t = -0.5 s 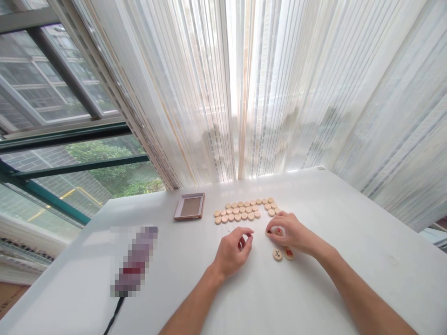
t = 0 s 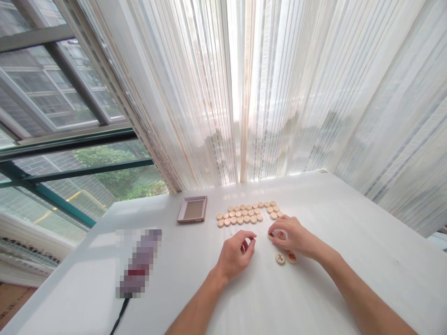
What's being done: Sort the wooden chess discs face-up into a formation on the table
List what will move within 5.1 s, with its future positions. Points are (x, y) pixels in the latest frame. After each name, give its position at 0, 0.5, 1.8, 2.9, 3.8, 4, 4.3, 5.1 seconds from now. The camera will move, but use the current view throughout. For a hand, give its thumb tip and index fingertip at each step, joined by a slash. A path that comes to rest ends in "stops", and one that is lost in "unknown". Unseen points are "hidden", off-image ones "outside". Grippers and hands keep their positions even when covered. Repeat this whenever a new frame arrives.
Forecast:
round wooden chess disc with red character: (280, 214) hidden (281, 210) (280, 215) (252, 234) (253, 235) (253, 235) (258, 234)
left hand: (253, 242)/(257, 237) (253, 242)/(256, 238) (250, 239)/(254, 235) (250, 232)/(246, 233) (255, 237)/(260, 242) (253, 234)/(259, 237) (255, 236)/(254, 234) (257, 238)/(255, 235)
right hand: (271, 238)/(271, 238) (277, 222)/(274, 222) (282, 211)/(280, 210) (280, 212)/(278, 213) (259, 242)/(252, 234) (260, 241)/(251, 232) (260, 243)/(250, 234) (261, 233)/(258, 232)

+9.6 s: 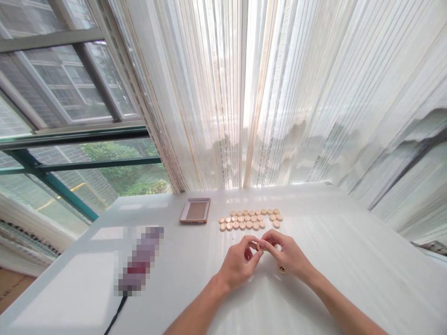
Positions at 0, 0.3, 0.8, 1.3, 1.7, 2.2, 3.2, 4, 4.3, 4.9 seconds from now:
round wooden chess disc with red character: (259, 246) (257, 243) (256, 245) (256, 242) (258, 244) (256, 247) (259, 245) (256, 242) (256, 245) (273, 229)
left hand: (261, 253)/(260, 243) (260, 250)/(257, 242) (254, 241)/(254, 241) (259, 250)/(257, 241) (261, 251)/(258, 242) (255, 242)/(255, 243) (261, 250)/(259, 242) (256, 243)/(257, 240) stops
right hand: (262, 241)/(262, 246) (262, 243)/(259, 244) (260, 247)/(256, 244) (260, 244)/(259, 244) (262, 242)/(260, 245) (258, 249)/(257, 247) (262, 241)/(262, 246) (260, 245)/(258, 244) (259, 248)/(255, 244) (272, 229)/(271, 227)

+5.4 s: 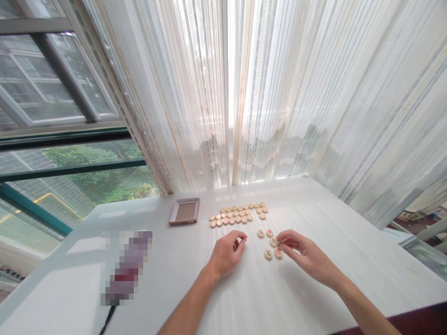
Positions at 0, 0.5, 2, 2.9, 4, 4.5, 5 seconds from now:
round wooden chess disc with red character: (279, 243) (276, 269) (273, 269) stops
round wooden chess disc with red character: (265, 209) (265, 209) (265, 209) (266, 210) (248, 237) stops
left hand: (243, 242)/(247, 240) (243, 242)/(248, 240) (244, 242)/(248, 240) (243, 243)/(247, 241) (250, 243)/(249, 235) stops
right hand: (281, 244)/(276, 242) (276, 264)/(275, 267) (276, 273)/(273, 267) (272, 213)/(264, 211) (250, 232)/(249, 237) (250, 231)/(251, 236) (251, 235)/(251, 239)

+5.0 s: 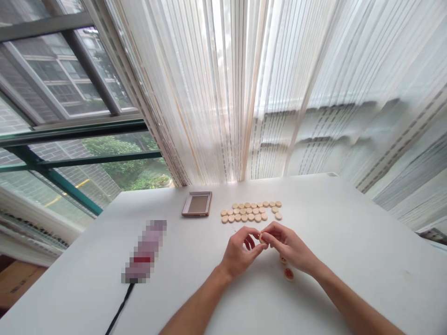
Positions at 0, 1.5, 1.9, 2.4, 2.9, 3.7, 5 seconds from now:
left hand: (266, 245)/(262, 237) (259, 236)/(257, 238) (260, 238)/(259, 231) (262, 242)/(260, 231) (263, 244)/(262, 233) (259, 236)/(258, 235) (264, 242)/(261, 232)
right hand: (265, 235)/(264, 239) (261, 247)/(260, 242) (263, 239)/(261, 234) (265, 237)/(261, 233) (266, 235)/(264, 237) (262, 243)/(260, 240) (265, 238)/(262, 235)

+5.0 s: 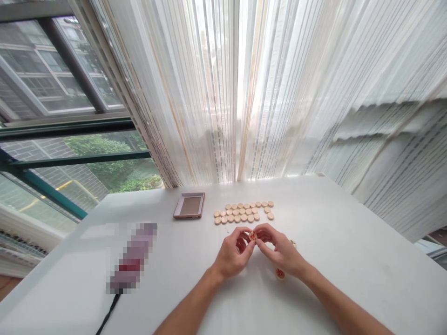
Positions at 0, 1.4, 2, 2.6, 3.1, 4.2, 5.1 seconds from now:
round wooden chess disc with red character: (253, 237) (277, 219) (275, 220) (276, 221) (267, 223) (265, 226) (264, 226)
right hand: (257, 239)/(254, 236) (276, 217)/(279, 214) (276, 217)/(272, 213) (276, 218)/(272, 215) (265, 221)/(266, 224) (266, 223)/(266, 227) (282, 223)/(264, 224)

